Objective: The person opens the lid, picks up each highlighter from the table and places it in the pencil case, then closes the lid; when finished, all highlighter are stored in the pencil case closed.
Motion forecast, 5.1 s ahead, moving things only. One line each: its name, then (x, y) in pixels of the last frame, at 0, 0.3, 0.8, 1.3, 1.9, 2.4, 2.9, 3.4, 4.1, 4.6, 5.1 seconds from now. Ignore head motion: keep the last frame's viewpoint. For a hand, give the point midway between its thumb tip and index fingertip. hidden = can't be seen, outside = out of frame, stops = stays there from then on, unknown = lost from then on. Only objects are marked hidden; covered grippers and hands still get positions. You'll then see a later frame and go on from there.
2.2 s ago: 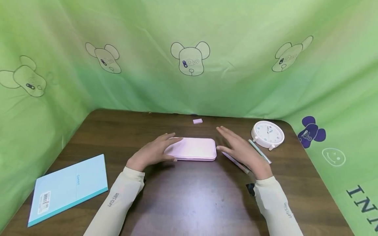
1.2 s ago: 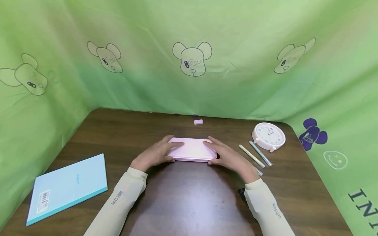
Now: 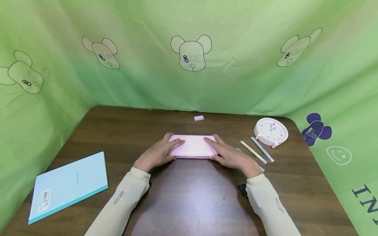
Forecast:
left hand: (181, 150) (181, 150) (181, 150) (180, 146) (176, 147) (175, 144) (173, 139) stops
right hand: (210, 148) (210, 149) (212, 147) (212, 143) (214, 136) (217, 133) (220, 124) (221, 119) (276, 151) (275, 159) (276, 159)

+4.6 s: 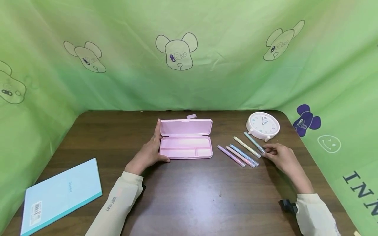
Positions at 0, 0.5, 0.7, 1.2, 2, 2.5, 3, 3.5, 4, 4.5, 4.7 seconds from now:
teal highlighter: (255, 144) (255, 144) (254, 140) (211, 138) (175, 140) (175, 147) stops
right hand: (268, 152) (269, 153) (269, 149) (226, 141) (191, 141) (196, 140) (238, 143) (267, 154) (262, 155) (264, 154) (260, 149)

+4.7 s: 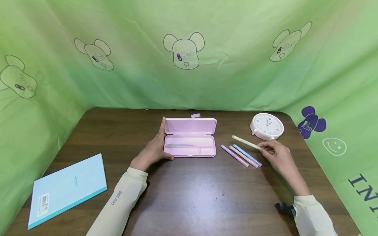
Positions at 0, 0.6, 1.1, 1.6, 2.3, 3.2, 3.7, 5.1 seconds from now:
pale yellow highlighter: (246, 142) (210, 136) (183, 137) stops
blue highlighter: (247, 155) (247, 155) (247, 155) (247, 155) (247, 155) (247, 154) (241, 145) (182, 140)
right hand: (264, 150) (226, 138) (200, 138) (200, 138) (252, 150) (262, 162) (257, 152) (202, 139)

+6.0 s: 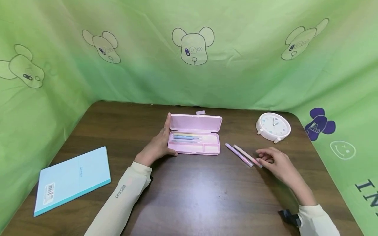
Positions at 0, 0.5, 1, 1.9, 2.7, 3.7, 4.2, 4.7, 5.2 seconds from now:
peach pink highlighter: (247, 156) (247, 155) (246, 149) (193, 136) (195, 139) stops
lilac purple highlighter: (239, 155) (239, 155) (239, 155) (239, 155) (239, 155) (239, 155) (237, 156) (239, 155) (222, 141)
right hand: (260, 158) (260, 163) (260, 157) (209, 139) (215, 139) (255, 161) (253, 164) (256, 161) (238, 145)

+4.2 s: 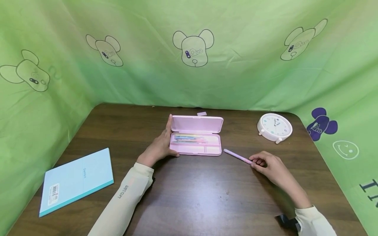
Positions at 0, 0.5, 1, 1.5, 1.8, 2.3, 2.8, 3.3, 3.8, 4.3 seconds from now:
lilac purple highlighter: (239, 157) (240, 156) (224, 142) (195, 136) (191, 138) (189, 140) (189, 140) hidden hidden hidden
left hand: (178, 135) (178, 135) (178, 135) (177, 135) (178, 136) (177, 136) (178, 136) (178, 141) (180, 143) (182, 140)
right hand: (254, 164) (257, 161) (240, 146) (213, 138) (209, 138) (218, 134) (228, 125) (221, 131) (220, 142) (219, 142)

